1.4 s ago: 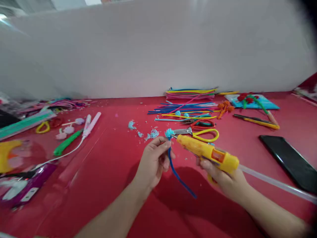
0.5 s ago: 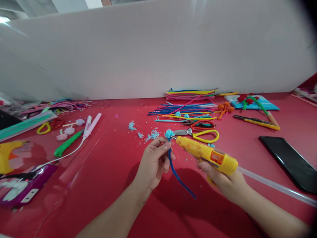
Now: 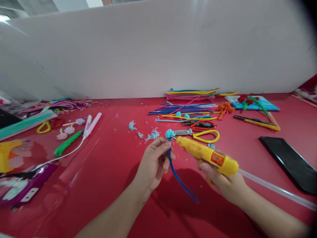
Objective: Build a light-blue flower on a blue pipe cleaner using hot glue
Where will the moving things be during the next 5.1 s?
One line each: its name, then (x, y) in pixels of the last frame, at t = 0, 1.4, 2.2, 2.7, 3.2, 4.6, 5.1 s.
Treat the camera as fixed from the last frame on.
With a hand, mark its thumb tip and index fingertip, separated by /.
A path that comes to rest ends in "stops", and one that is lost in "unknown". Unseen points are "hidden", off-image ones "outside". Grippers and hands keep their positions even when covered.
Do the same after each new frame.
light-blue flower on blue pipe cleaner: (170, 136) (168, 136) (175, 137) (181, 142) (185, 147) (190, 152) (190, 151)
yellow hot glue gun with orange trigger: (208, 155) (202, 155) (193, 170) stops
left hand: (171, 142)/(168, 146) (171, 142)/(168, 146) (174, 143)/(175, 147) (180, 148)/(181, 153) (184, 153)/(183, 157) (189, 159)/(186, 164) (189, 159)/(186, 164)
right hand: (196, 162)/(197, 167) (194, 162)/(196, 169) (211, 143)/(208, 145) (206, 148)/(201, 148) (201, 151)/(201, 153) (200, 153)/(199, 155) (203, 158)/(200, 154)

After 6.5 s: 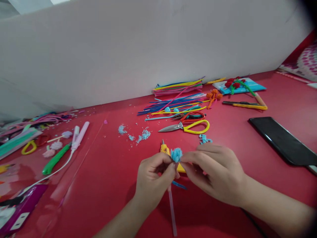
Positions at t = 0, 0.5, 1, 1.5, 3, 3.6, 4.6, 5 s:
light-blue flower on blue pipe cleaner: (176, 156) (178, 156) (177, 156) (177, 155) (148, 139) (152, 133) (162, 146) (162, 151)
yellow hot glue gun with orange trigger: (178, 168) (178, 168) (178, 168) (178, 168) (175, 164) (196, 167) (195, 136) (174, 168)
left hand: (175, 164)/(174, 174) (177, 165)/(176, 174) (176, 163)/(175, 172) (173, 165)/(176, 172) (151, 148)/(152, 147) (155, 143)/(156, 147) (159, 155)/(162, 154) (160, 154)/(167, 153)
right hand: (186, 164)/(183, 164) (188, 163)/(187, 167) (186, 162)/(185, 162) (186, 162)/(184, 164) (194, 167)/(182, 162) (183, 171)/(185, 168) (187, 148)/(191, 147) (180, 162)/(174, 154)

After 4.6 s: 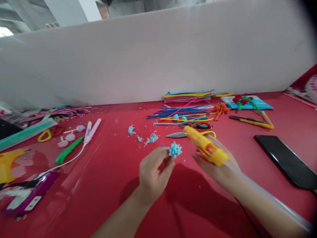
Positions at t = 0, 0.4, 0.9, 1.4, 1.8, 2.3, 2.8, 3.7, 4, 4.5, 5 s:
light-blue flower on blue pipe cleaner: (175, 150) (174, 155) (190, 142) (186, 152) (189, 157) (195, 165) (198, 161) (196, 160) (188, 147) (173, 135) (171, 142)
yellow hot glue gun with orange trigger: (206, 145) (183, 173) (183, 173) (183, 173) (183, 173) (183, 173) (183, 173) (183, 173) (183, 173) (179, 172) (210, 148)
left hand: (171, 158)/(175, 157) (172, 157)/(180, 157) (198, 150)/(196, 145) (194, 155)/(189, 143) (193, 160)/(191, 147) (192, 170)/(194, 149) (201, 164)/(206, 156) (196, 162)/(202, 155) (190, 151)/(193, 153) (176, 142)/(177, 143) (170, 146)/(174, 150)
right hand: (196, 156)/(201, 155) (187, 168)/(183, 159) (196, 158)/(195, 166) (195, 160)/(193, 164) (196, 161)/(187, 156) (196, 163)/(187, 156) (196, 161)/(188, 152) (197, 160)/(192, 162) (193, 164)/(193, 172) (188, 181)/(182, 174) (205, 155)/(205, 153)

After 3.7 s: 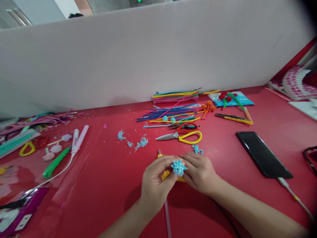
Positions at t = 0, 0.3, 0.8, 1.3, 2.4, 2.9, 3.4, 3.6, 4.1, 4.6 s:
light-blue flower on blue pipe cleaner: (179, 167) (172, 154) (158, 144) (157, 150) stops
yellow hot glue gun with orange trigger: (168, 175) (168, 175) (167, 176) (189, 157) (189, 163) (189, 159) (188, 159) stops
left hand: (178, 170)/(183, 164) (174, 159)/(176, 161) (161, 150)/(162, 151) (157, 154)/(160, 158) (160, 155)/(163, 157) stops
right hand: (180, 167)/(177, 168) (177, 171)/(178, 176) (176, 182)/(171, 176) (187, 161)/(187, 160) (184, 170)/(183, 169) (183, 165)/(183, 163) stops

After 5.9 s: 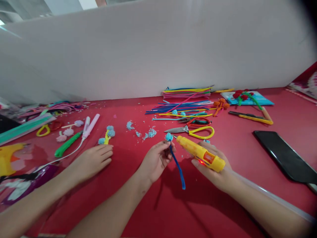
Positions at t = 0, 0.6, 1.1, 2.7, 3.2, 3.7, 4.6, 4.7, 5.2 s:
light-blue flower on blue pipe cleaner: (169, 139) (170, 138) (170, 139) (170, 139) (170, 139) (164, 136) (170, 137) (171, 138) (183, 147)
yellow hot glue gun with orange trigger: (201, 153) (199, 153) (199, 154) (198, 154) (197, 154) (196, 153) (192, 166) stops
left hand: (170, 144)/(172, 145) (170, 144)/(173, 144) (170, 144)/(172, 146) (169, 145)/(172, 146) (169, 145)/(172, 146) (167, 140)/(168, 143) (172, 143)/(173, 146) (172, 144)/(174, 147) (185, 154)/(186, 157)

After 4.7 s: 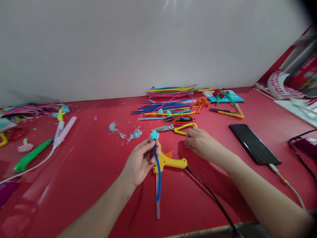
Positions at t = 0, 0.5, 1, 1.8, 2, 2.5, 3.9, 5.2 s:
light-blue flower on blue pipe cleaner: (155, 137) (167, 145) (168, 146) (171, 151) (171, 150) (171, 150) (172, 161) (165, 154)
left hand: (156, 143)/(158, 146) (169, 151)/(170, 155) (170, 153)/(173, 157) (171, 157)/(174, 164) (171, 157)/(174, 164) (172, 157)/(174, 163) (165, 162)/(175, 161) (162, 159)/(168, 162)
right hand: (190, 146)/(187, 149) (178, 153)/(174, 153) (174, 151)/(178, 154) (177, 152)/(178, 155) (179, 152)/(178, 153) (179, 153)/(178, 155) (178, 160)/(179, 165) (179, 153)/(178, 157)

